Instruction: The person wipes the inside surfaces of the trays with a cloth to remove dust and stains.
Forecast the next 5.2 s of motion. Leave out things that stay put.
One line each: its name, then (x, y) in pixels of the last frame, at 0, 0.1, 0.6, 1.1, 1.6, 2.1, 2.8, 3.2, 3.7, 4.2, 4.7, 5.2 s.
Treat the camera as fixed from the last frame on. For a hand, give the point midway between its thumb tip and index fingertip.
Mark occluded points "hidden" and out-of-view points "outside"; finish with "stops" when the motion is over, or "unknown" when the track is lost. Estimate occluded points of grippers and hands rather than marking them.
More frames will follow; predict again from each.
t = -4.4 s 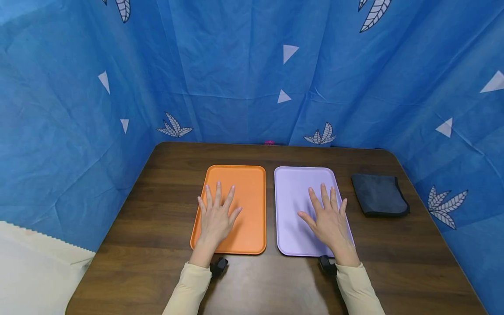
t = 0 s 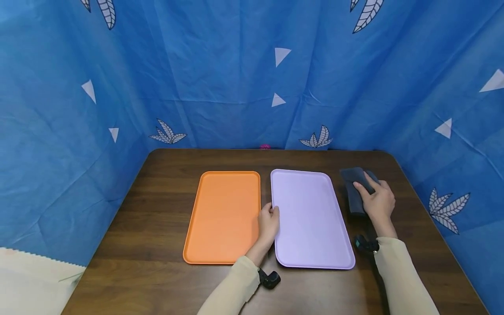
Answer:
lavender plastic tray: (309, 217) (309, 216) (306, 210) (306, 205) (303, 203) (302, 203) (306, 205) (307, 207) (306, 206) (303, 204) stops
dark gray folded cloth: (361, 190) (360, 189) (356, 185) (347, 176) (338, 171) (330, 170) (307, 173) (287, 177) (290, 178) (309, 177) (324, 178) (318, 178)
left hand: (275, 207) (276, 207) (273, 201) (267, 199) (264, 198) (263, 197) (266, 199) (268, 200) (266, 199) stops
right hand: (363, 178) (363, 178) (359, 171) (351, 156) (341, 151) (335, 150) (307, 153) (286, 157) (287, 158) (309, 156) (327, 157) (322, 159)

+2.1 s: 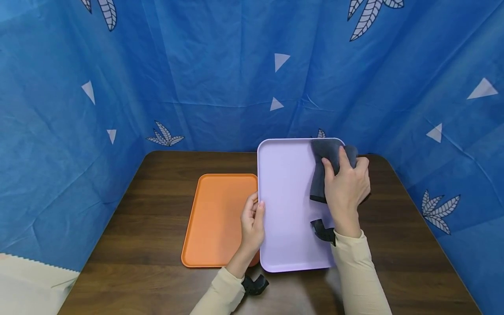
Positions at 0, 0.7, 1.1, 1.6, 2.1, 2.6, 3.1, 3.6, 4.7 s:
dark gray folded cloth: (333, 171) (312, 173) (293, 177) (295, 178) (314, 177) (327, 178) (323, 178) (304, 181) (285, 184)
right hand: (334, 152) (307, 155) (287, 159) (288, 160) (309, 158) (326, 159) (321, 161) (299, 163) (277, 166)

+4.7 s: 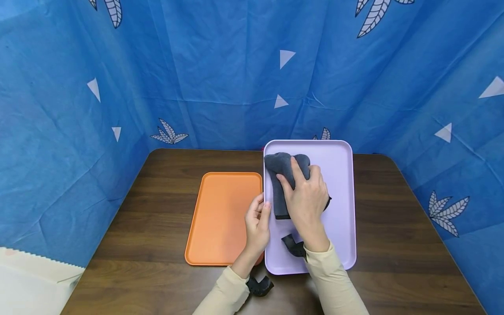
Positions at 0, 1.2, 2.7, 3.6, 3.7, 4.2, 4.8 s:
dark gray folded cloth: (293, 185) (332, 187) (299, 193) (297, 194) (301, 194) (324, 193) (331, 194)
right hand: (285, 166) (331, 169) (292, 175) (289, 176) (293, 176) (321, 176) (331, 177)

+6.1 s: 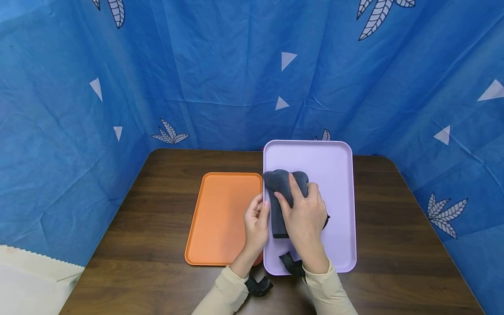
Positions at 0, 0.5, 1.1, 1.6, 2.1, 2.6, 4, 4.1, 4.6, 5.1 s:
dark gray folded cloth: (291, 203) (292, 203) (306, 199) (331, 199) (329, 199) (318, 200) (290, 208) (290, 207) (306, 206) (328, 208)
right hand: (282, 185) (282, 185) (301, 180) (330, 182) (328, 182) (315, 183) (281, 190) (282, 190) (300, 189) (327, 192)

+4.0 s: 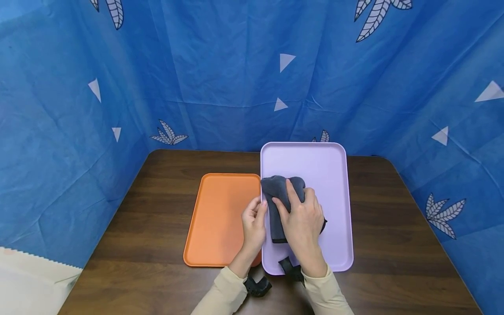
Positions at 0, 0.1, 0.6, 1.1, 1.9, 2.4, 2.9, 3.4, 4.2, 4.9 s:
dark gray folded cloth: (288, 208) (289, 208) (305, 207) (327, 209) (322, 208) (307, 209) (286, 216) (285, 217) (311, 216) (323, 217)
right hand: (280, 191) (280, 190) (298, 190) (326, 193) (321, 193) (302, 192) (278, 199) (276, 200) (307, 199) (323, 200)

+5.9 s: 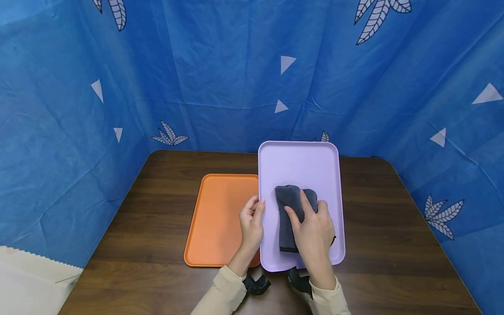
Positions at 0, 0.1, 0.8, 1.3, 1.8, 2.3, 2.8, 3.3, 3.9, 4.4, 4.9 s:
dark gray folded cloth: (299, 218) (296, 219) (285, 222) (298, 221) (317, 221) (325, 222) (322, 222) (307, 224) (285, 229) (286, 229) (304, 227)
right hand: (294, 201) (289, 202) (276, 206) (290, 204) (313, 205) (324, 205) (321, 206) (302, 207) (277, 212) (278, 211) (297, 211)

